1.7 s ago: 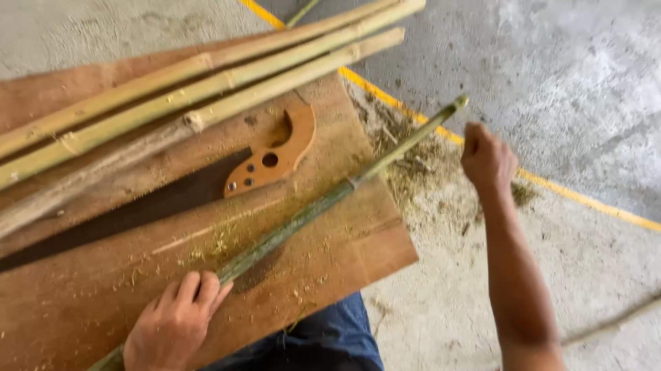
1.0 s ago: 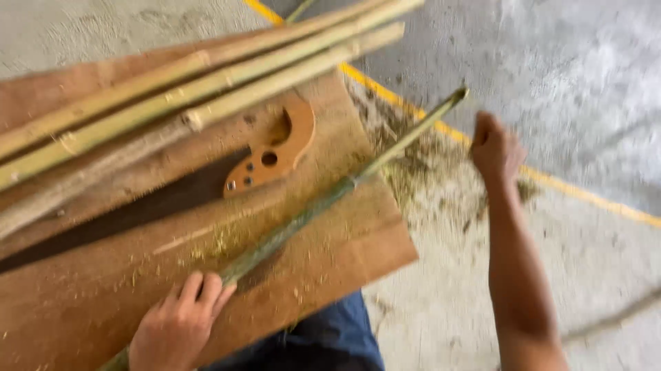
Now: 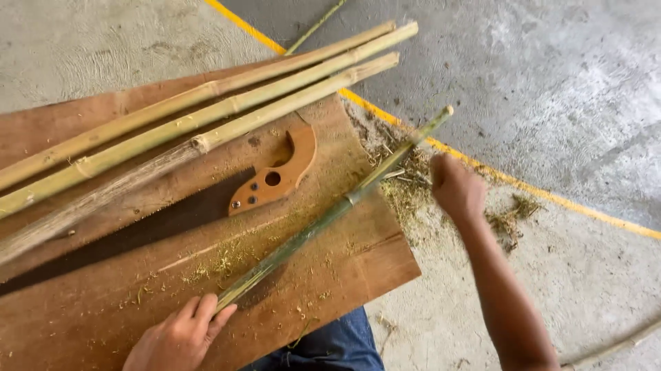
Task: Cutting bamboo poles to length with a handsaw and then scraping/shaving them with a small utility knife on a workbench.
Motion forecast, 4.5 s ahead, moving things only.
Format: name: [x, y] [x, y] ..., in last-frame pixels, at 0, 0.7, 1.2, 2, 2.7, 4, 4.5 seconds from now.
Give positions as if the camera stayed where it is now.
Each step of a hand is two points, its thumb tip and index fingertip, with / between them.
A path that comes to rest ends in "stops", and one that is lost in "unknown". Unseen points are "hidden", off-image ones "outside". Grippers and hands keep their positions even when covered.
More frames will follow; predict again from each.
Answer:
small utility knife: [427, 151] [373, 180] [407, 169] [413, 169] [387, 185] [436, 152] [411, 165]
left hand: [228, 311]/[206, 309] [232, 298]/[211, 296] [229, 314]/[205, 313] [239, 315]/[211, 313] [231, 309]/[208, 302] [228, 311]/[204, 304] [231, 309]/[202, 306]
right hand: [433, 171]/[430, 176] [391, 188]/[395, 189] [413, 186]/[420, 187] [431, 179]/[428, 182] [420, 183]/[417, 189] [451, 165]/[447, 174] [423, 185]/[417, 186]

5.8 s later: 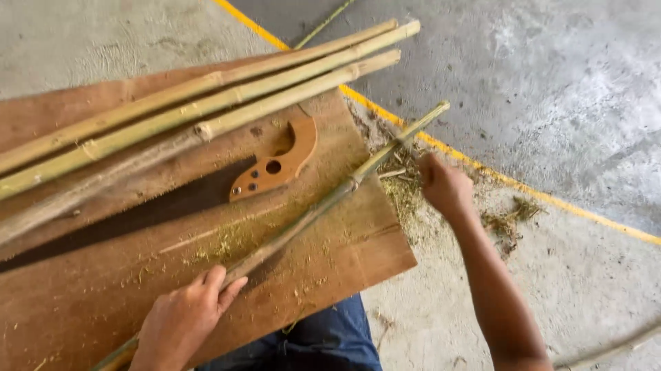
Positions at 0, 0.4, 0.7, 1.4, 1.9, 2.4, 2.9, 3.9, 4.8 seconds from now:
thin green bamboo pole: [285, 237] [285, 241] [286, 241] [284, 229] [278, 230] [280, 229] [285, 252] [276, 245] [280, 244]
small utility knife: [415, 153] hidden hidden hidden [436, 148] [405, 163] [428, 160] [476, 152] [441, 170]
left hand: [243, 286]/[215, 288] [239, 292]/[213, 291] [238, 293]/[210, 291] [235, 287]/[210, 279] [213, 283]/[204, 265] [213, 285]/[205, 264] [222, 291]/[211, 267] [212, 295]/[188, 285] [219, 294]/[193, 286]
right hand: [431, 167]/[429, 173] [444, 166]/[440, 171] [456, 159]/[448, 162] [445, 153]/[442, 158] [448, 158]/[450, 169] [437, 162]/[439, 168] [448, 185]/[448, 194] [475, 172]/[473, 179] [456, 180]/[452, 185]

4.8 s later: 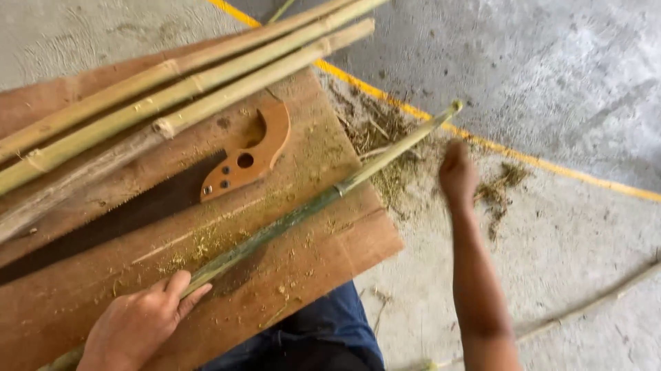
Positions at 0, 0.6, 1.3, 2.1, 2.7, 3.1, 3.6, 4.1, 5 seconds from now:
thin green bamboo pole: [264, 237] [265, 243] [265, 235] [265, 241] [263, 241] [272, 244] [269, 250] [271, 246] [269, 237]
small utility knife: [425, 145] [405, 157] [418, 148] [410, 152] [433, 133] [437, 140] [441, 149] [425, 154] [413, 154]
right hand: [441, 155]/[438, 160] [437, 159]/[430, 160] [417, 172]/[415, 174] [438, 155]/[438, 165] [448, 143]/[448, 152] [470, 147]/[466, 157] [442, 167]/[443, 174] [429, 171]/[429, 177] [437, 168]/[434, 170]

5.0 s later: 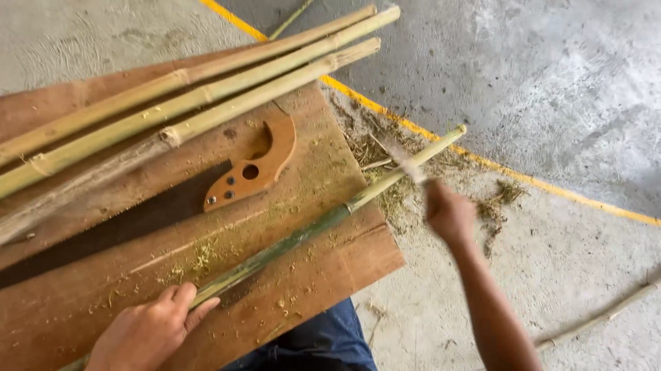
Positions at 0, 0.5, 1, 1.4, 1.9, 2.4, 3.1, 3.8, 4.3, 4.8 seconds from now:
thin green bamboo pole: [271, 253] [268, 251] [268, 253] [268, 263] [263, 261] [270, 250] [287, 243] [285, 241] [286, 234] [289, 234]
small utility knife: [413, 171] [454, 155] [400, 177] [475, 179] [451, 170] [433, 164] [387, 187] [449, 140] [470, 133] [381, 188]
left hand: [212, 314]/[181, 304] [207, 313]/[183, 300] [207, 313]/[181, 304] [201, 318]/[173, 307] [188, 314]/[157, 302] [204, 310]/[181, 294] [246, 295]/[217, 291] [236, 291]/[207, 293] [238, 284]/[202, 281] [242, 291]/[211, 286]
right hand: [436, 185]/[434, 187] [444, 180]/[438, 181] [433, 180]/[428, 183] [475, 183]/[472, 191] [456, 182]/[458, 186] [438, 179]/[442, 183] [398, 203]/[403, 211] [452, 157]/[454, 172] [470, 145]/[472, 161] [398, 198]/[400, 204]

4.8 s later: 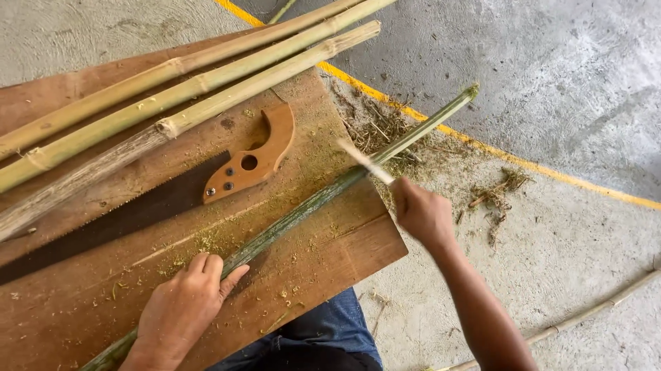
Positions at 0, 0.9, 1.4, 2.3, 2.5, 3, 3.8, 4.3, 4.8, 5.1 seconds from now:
thin green bamboo pole: [288, 221] [285, 225] [287, 224] [287, 230] [287, 224] [291, 236] stops
small utility knife: [382, 174] [370, 179] [457, 127] [460, 115] [456, 117] [488, 136] [482, 174] [477, 184] [392, 194] [423, 170]
left hand: [241, 276]/[210, 272] [241, 281]/[205, 279] [241, 283]/[205, 285] [241, 284]/[204, 280] [241, 280]/[207, 280] [237, 290]/[206, 286] [244, 287]/[214, 284] [241, 282]/[221, 266] [258, 280]/[225, 272] [258, 279]/[225, 274]
right hand: [399, 185]/[402, 190] [404, 181]/[405, 188] [452, 148]/[456, 164] [466, 132]/[468, 141] [460, 141]/[460, 150] [496, 145]/[486, 155] [481, 183]/[469, 188] [475, 196]/[460, 199] [400, 209]/[403, 209] [424, 185]/[426, 195]

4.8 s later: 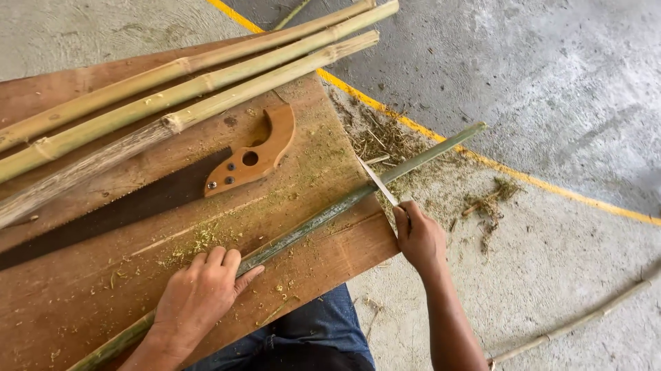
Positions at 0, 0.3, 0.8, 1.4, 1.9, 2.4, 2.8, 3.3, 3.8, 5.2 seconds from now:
thin green bamboo pole: [294, 236] [294, 234] [297, 235] [292, 239] [296, 233] [296, 231] [296, 223] [295, 225] [299, 226] [300, 221]
small utility knife: [388, 195] [419, 173] [434, 170] [452, 147] [380, 190] [393, 175] [439, 151] [375, 185] [388, 169] [384, 168]
right hand: [397, 208]/[399, 209] [420, 187]/[421, 198] [439, 184]/[439, 192] [450, 167]/[449, 179] [397, 194]/[402, 206] [406, 182]/[409, 192] [427, 175]/[426, 184] [398, 189]/[398, 198] [401, 177]/[401, 182] [406, 172]/[407, 182]

